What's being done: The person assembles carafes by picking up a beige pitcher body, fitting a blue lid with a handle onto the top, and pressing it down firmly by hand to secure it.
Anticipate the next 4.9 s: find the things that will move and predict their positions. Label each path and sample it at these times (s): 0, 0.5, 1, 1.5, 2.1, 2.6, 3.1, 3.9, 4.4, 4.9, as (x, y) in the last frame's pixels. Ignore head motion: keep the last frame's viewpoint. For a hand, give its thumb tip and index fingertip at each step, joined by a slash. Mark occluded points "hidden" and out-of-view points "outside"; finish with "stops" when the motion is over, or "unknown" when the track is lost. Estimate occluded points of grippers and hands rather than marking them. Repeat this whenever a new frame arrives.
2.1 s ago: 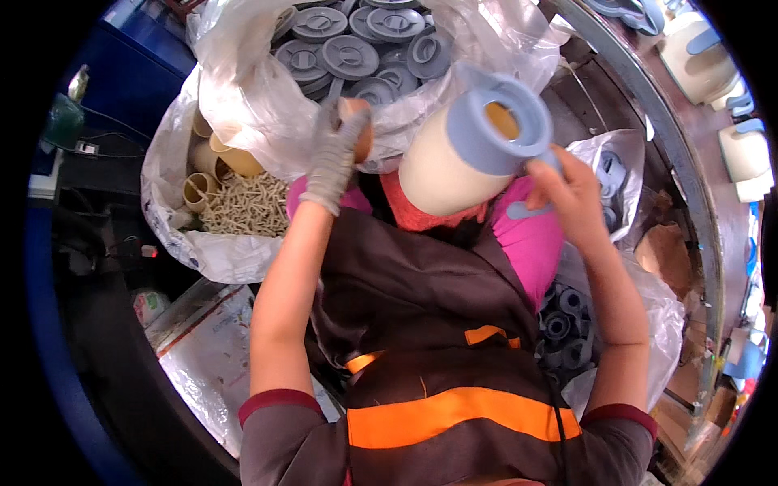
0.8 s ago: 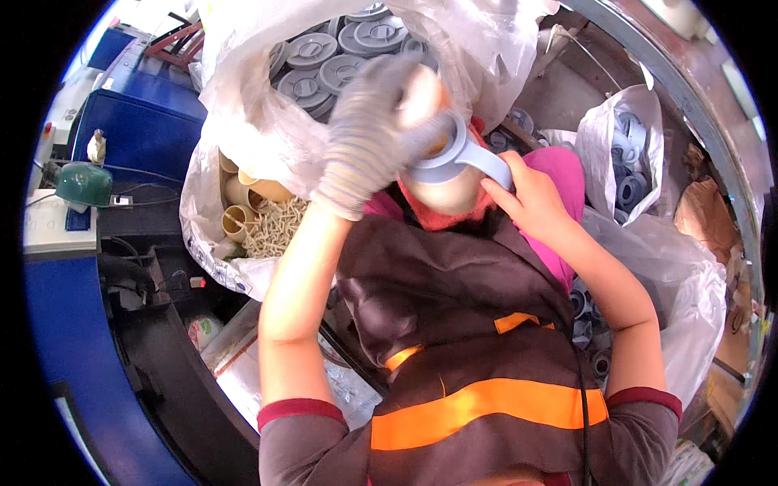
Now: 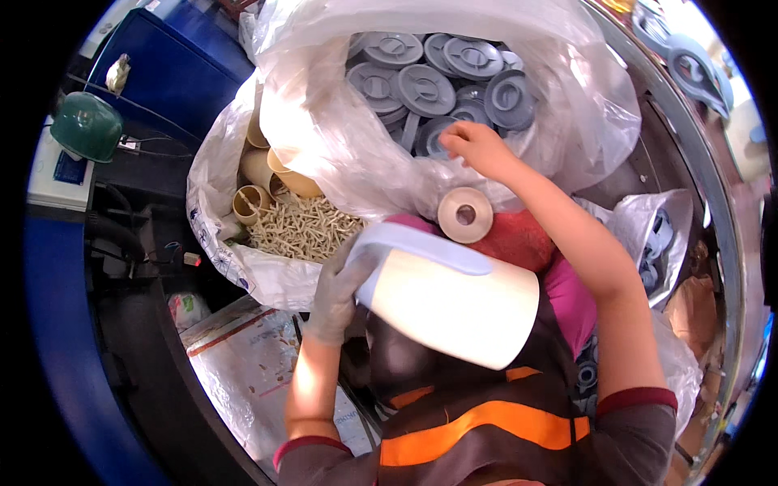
beige carafe with blue handled top: (444, 295) (371, 259) (387, 255) (432, 263) (529, 319) hidden hidden hidden hidden hidden
grey-blue round base cap: (425, 90) (410, 98) (471, 244) (522, 259) (591, 382) hidden hidden hidden hidden hidden
beige pitcher body: hidden hidden hidden hidden hidden hidden hidden hidden (311, 389) (324, 416)
left hand: (369, 256)/(380, 246) (286, 272)/(306, 259) (302, 264)/(327, 251) (319, 268)/(334, 246) (452, 254)/(445, 215) (482, 228)/(484, 230) (448, 228)/(454, 235) (462, 239)/(467, 246) (267, 328)/(259, 328) (299, 391)/(292, 387)
right hand: (442, 140)/(441, 140) (417, 101)/(419, 85) (492, 271)/(465, 218) (528, 262)/(525, 202) (564, 291)/(544, 272) unknown

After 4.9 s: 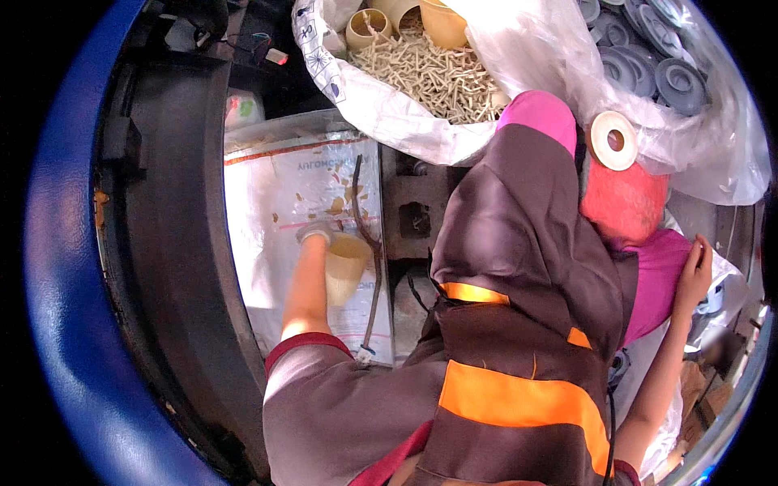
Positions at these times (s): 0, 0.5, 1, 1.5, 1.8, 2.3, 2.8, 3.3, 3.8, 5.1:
beige pitcher body: (345, 267) (358, 266) (521, 176) (575, 193) (597, 226) (593, 293) (614, 286) (619, 309) (663, 345) (597, 280)
blue lid with handle: hidden hidden hidden hidden hidden hidden hidden hidden (682, 367) (713, 221)
left hand: (334, 231)/(328, 224) (372, 244)/(369, 243) (472, 235)/(484, 227) (436, 117)/(458, 105) (530, 107)/(546, 108) (521, 121)/(516, 149) (596, 183)/(587, 205) (614, 197)/(614, 216) (679, 295)/(682, 273) (618, 218)/(617, 222)
right hand: (700, 251)/(702, 242) (701, 250)/(703, 240) (548, 186)/(547, 160) (614, 200)/(622, 164) (612, 257)/(622, 220) (610, 298)/(618, 288) (695, 296)/(692, 285) (580, 355)/(579, 360) (691, 377)/(704, 370) (723, 278)/(724, 257)

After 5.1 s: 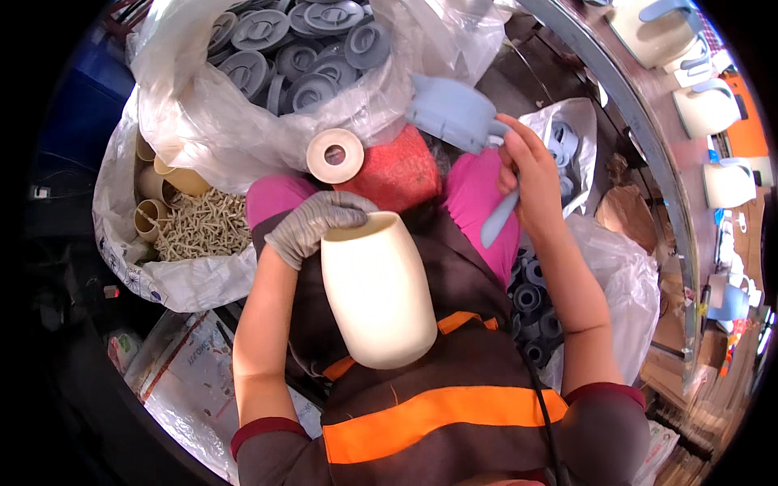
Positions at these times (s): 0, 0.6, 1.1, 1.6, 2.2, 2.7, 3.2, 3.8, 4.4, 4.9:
beige ring-shaped pounding tool: (334, 156) (334, 156) (334, 156) (334, 156) (352, 150) (320, 81) (418, 100) (431, 113) (332, 142) (332, 142)
beige pitcher body: (377, 289) (384, 299) (391, 304) (388, 317) (418, 279) (391, 188) (399, 186) (405, 180) (414, 225) (324, 245)
blue lid with handle: (452, 114) (393, 174) (376, 209) (375, 230) (458, 189) (391, 137) (396, 152) (415, 153) (384, 144) (240, 221)
left hand: (369, 216)/(379, 215) (350, 194)/(380, 191) (306, 195)/(365, 191) (359, 246)/(380, 217) (381, 155)/(355, 119) (365, 85)/(333, 36) (443, 121)/(442, 57) (435, 135)/(446, 70) (336, 113)/(334, 106) (220, 212)/(247, 203)
right hand: (510, 137)/(498, 120) (466, 164)/(445, 157) (431, 193)/(419, 183) (425, 217)/(418, 205) (517, 192)/(505, 210) (429, 174)/(437, 149) (436, 189)/(451, 167) (432, 184)/(446, 165) (445, 154)/(444, 155) (330, 82)/(333, 81)

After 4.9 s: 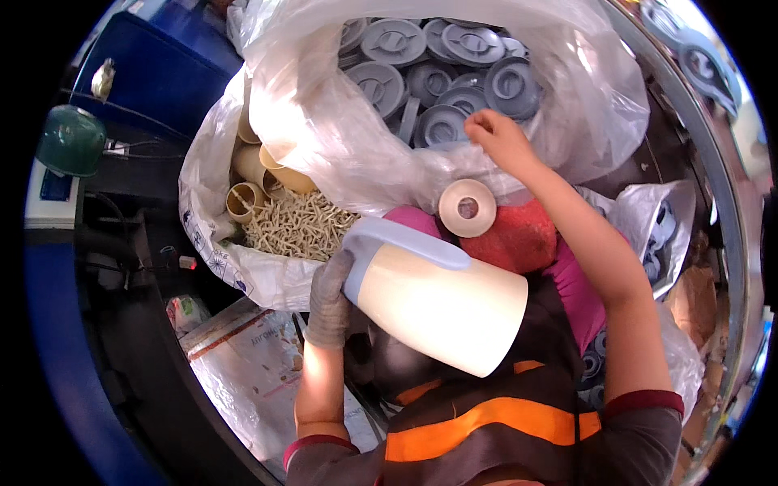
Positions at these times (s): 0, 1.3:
beige pitcher body: (444, 306) (429, 266)
blue lid with handle: (362, 261) (344, 267)
grey-blue round base cap: (444, 129) (532, 261)
left hand: (345, 252)/(368, 240) (326, 267)/(358, 245)
right hand: (470, 129)/(470, 125) (543, 300)/(553, 231)

